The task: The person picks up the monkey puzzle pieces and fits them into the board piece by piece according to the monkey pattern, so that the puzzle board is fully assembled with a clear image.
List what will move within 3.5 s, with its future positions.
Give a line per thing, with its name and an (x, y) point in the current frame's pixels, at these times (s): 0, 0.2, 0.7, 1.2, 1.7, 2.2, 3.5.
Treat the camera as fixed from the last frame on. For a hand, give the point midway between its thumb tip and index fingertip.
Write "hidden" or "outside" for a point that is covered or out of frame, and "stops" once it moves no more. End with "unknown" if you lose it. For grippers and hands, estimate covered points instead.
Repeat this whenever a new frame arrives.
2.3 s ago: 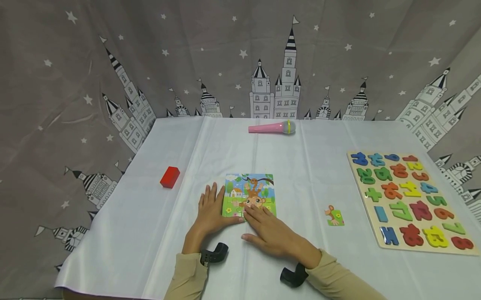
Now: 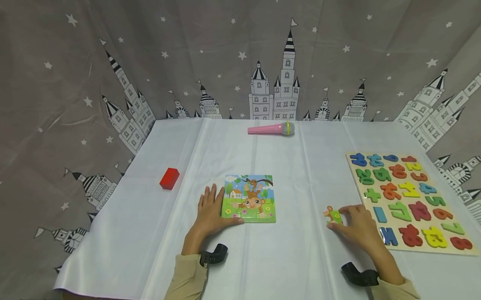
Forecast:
green monkey puzzle piece: (334, 215) (333, 214) (332, 213) (335, 218) (324, 215) (294, 211) hidden
right hand: (325, 218) (325, 217) (321, 212) (317, 216) (309, 214) (281, 206) unknown

